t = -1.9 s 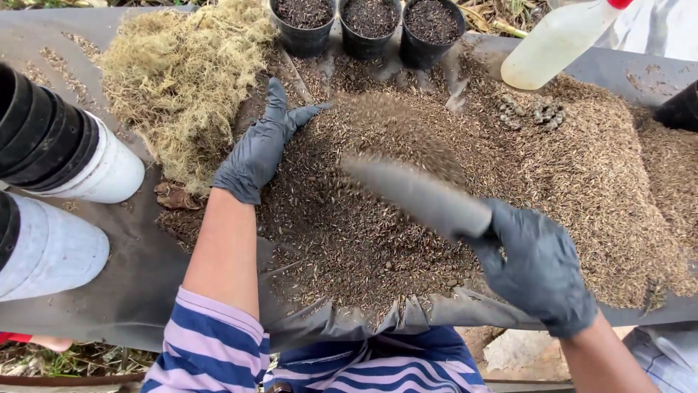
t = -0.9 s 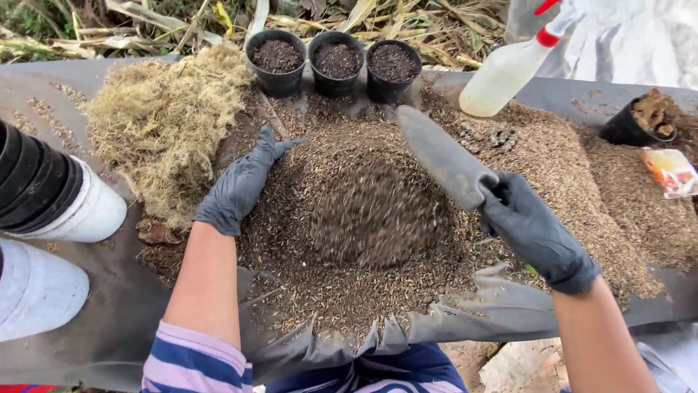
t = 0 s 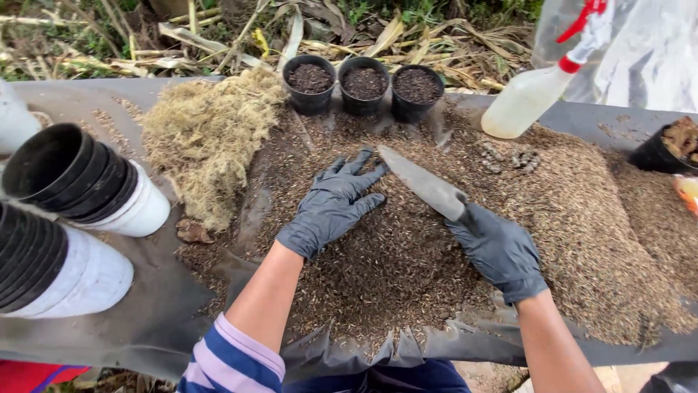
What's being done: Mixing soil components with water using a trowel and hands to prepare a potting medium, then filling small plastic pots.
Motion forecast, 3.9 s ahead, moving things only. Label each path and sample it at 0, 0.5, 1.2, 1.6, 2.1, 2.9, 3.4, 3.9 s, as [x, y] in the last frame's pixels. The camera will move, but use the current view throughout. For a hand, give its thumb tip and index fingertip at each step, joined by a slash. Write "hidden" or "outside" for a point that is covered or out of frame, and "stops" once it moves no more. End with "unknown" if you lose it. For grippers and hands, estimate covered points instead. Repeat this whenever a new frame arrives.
metal trowel with green-grey handle: [445, 201] [466, 195] [463, 199] [476, 197] [566, 211] [463, 202] [469, 207] [492, 179]
small black plastic pot: [52, 166] [52, 166] [52, 140] [237, 146] [289, 187] [316, 182] [327, 186] [329, 188]
left hand: [385, 196]/[388, 164] [259, 148]/[247, 119] outside [211, 180]/[234, 167] [321, 209]/[260, 159] [332, 213]/[302, 152] [351, 220]/[319, 157] [350, 216]/[315, 154]
right hand: [454, 222]/[463, 212] [471, 215]/[480, 201] [465, 215]/[474, 205] [475, 214]/[495, 210] [582, 220]/[601, 216] [481, 201]/[475, 203] [483, 215]/[488, 205] [526, 178]/[522, 161]

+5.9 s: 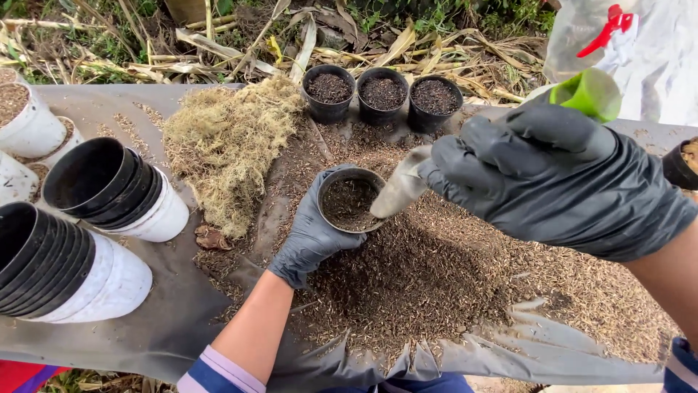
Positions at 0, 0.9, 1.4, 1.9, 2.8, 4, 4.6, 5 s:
metal trowel with green-grey handle: [420, 172] [494, 209] [486, 217] stops
small tuft of dry moss: hidden hidden hidden hidden hidden hidden [177, 75] [197, 58]
left hand: [368, 232]/[351, 170] [371, 237]/[341, 161] [236, 119]/[230, 98] [269, 86]/[258, 76] [240, 207]/[225, 208] [204, 199]/[213, 183] [167, 76]/[163, 72] [187, 55]/[171, 56]
right hand: [459, 159]/[472, 142] [519, 229]/[529, 212] [539, 222]/[535, 214] [540, 227]/[540, 225] [529, 232]/[539, 234] [532, 232]/[537, 235] [529, 233]/[531, 234] [534, 230]/[535, 233]

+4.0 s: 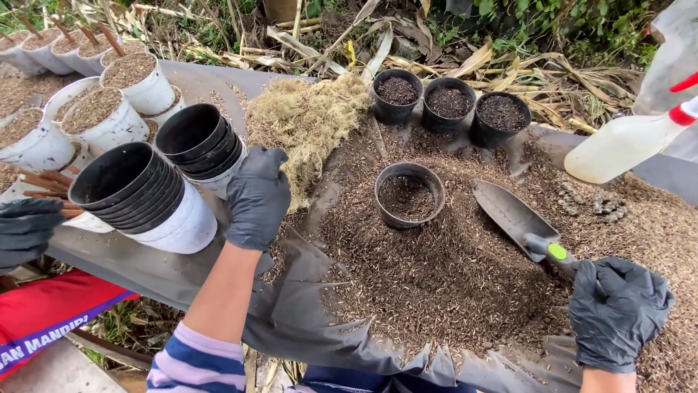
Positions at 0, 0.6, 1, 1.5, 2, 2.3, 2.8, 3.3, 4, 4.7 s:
metal trowel with green-grey handle: [539, 240] [537, 239] [538, 239] [542, 241] [542, 241] [542, 241] [542, 241] [542, 241] [542, 241] [536, 222]
small black plastic pot: [410, 195] [410, 195] [410, 195] [410, 195] [410, 195] [410, 195] [410, 195] [413, 195] [405, 192] [386, 160]
small tuft of dry moss: hidden [273, 63] [296, 49] [267, 55] [271, 92] [226, 80] [340, 111] [423, 188] [411, 199] [392, 166]
left hand: [274, 171]/[283, 158] [265, 63]/[263, 58] [288, 45]/[277, 45] [259, 58]/[255, 55] [250, 82]/[245, 72] [199, 96]/[195, 74] [339, 110]/[328, 107] [415, 220]/[414, 148] [413, 231]/[419, 172] [407, 189]/[392, 135]
right hand: [587, 268]/[592, 271] [583, 268]/[585, 269] [590, 265]/[590, 269] [565, 232]/[571, 235] [276, 113]/[278, 121] [266, 44]/[283, 68] [359, 115]/[345, 90] [425, 180]/[419, 173] [398, 176]/[404, 181] [509, 211]/[511, 192]

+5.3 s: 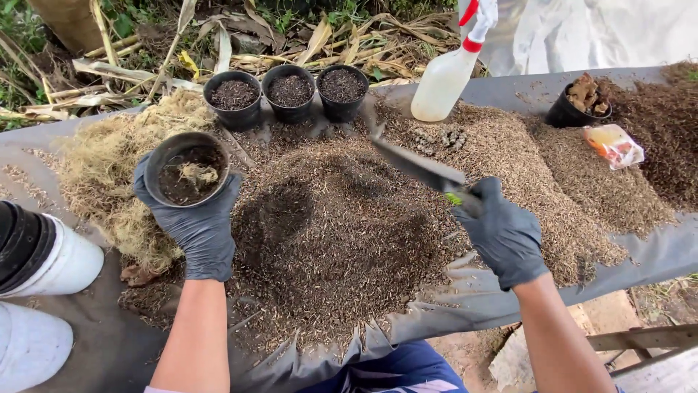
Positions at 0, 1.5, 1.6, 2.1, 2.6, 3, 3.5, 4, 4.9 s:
metal trowel with green-grey handle: [447, 186] [387, 171] [385, 170] [426, 219] [422, 301] [393, 218] [244, 313] [313, 240] [386, 241]
small black plastic pot: [189, 171] [170, 170] [169, 171] [170, 172] [148, 176] [135, 176] [99, 177] [124, 172] [169, 183]
small tuft of dry moss: [197, 175] [178, 174] [176, 174] [178, 176] [159, 179] [147, 180] [112, 181] [135, 177] [177, 186]
left hand: [233, 184]/[163, 158] [214, 167]/[134, 156] [213, 168]/[132, 157] [217, 166]/[134, 164] [199, 173]/[115, 174] [189, 172]/[92, 174] [156, 169]/[46, 177] [183, 168]/[77, 172] [215, 179]/[128, 172]
right hand: [448, 207]/[467, 197] [400, 197]/[404, 187] [398, 196]/[403, 187] [436, 256]/[437, 199] [454, 306]/[420, 278] [412, 225]/[406, 214] [282, 327]/[253, 319] [328, 289]/[322, 240] [407, 278]/[407, 242]

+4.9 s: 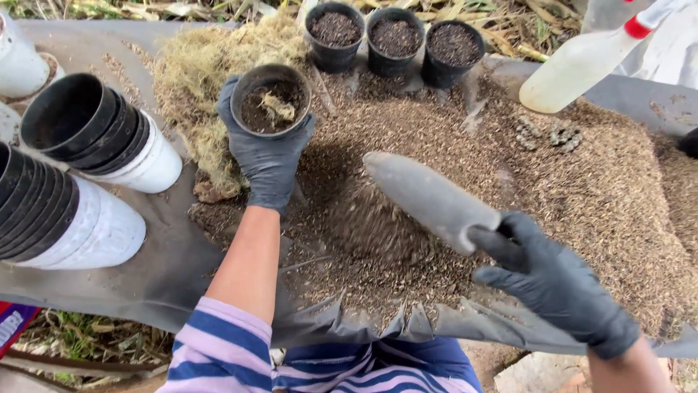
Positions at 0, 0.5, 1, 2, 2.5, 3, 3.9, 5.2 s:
metal trowel with green-grey handle: [469, 224] [500, 119] [446, 114] [413, 103] [390, 86] [377, 115] [481, 205] [466, 263]
small black plastic pot: [270, 103] [273, 95] [273, 95] [259, 95] [237, 94] [239, 92] [272, 95] [266, 97]
small tuft of dry moss: [277, 108] [280, 101] [280, 100] [264, 99] [243, 97] [243, 98] [279, 101] [273, 103]
left hand: [313, 111]/[239, 80] [313, 103]/[246, 71] [307, 99]/[248, 69] [294, 98]/[229, 69] [278, 97]/[208, 71] [278, 91]/[203, 74] [310, 104]/[248, 72] [308, 107]/[240, 78]
right hand: [480, 268]/[490, 232] [523, 137]/[520, 131] [465, 133]/[465, 128] [424, 123]/[422, 102] [401, 96]/[398, 85] [394, 123]/[391, 117] [512, 238]/[500, 202] [465, 290]/[475, 279]

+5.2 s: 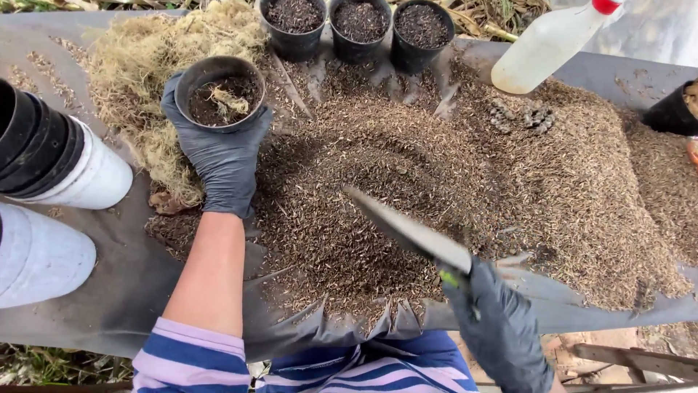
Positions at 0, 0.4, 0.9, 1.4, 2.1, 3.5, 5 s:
metal trowel with green-grey handle: [449, 258] [394, 270] [340, 280] [464, 214] [483, 170] [404, 94] [471, 179]
small black plastic pot: [220, 95] [215, 96] [197, 89] [229, 90] [246, 95] [238, 93] [235, 96]
small tuft of dry moss: [229, 102] [224, 103] [208, 97] [238, 97] [255, 103] [245, 100] [242, 102]
left hand: [270, 103]/[186, 75] [265, 103]/[179, 76] [251, 92]/[163, 73] [276, 100]/[194, 70] [285, 112]/[218, 67] [282, 108]/[205, 68] [283, 109]/[200, 69]
right hand: [450, 286]/[459, 273] [421, 275]/[432, 257] [365, 309]/[369, 273] [456, 262]/[464, 230] [484, 202]/[488, 194] [421, 109]/[423, 103] [503, 184]/[505, 179]

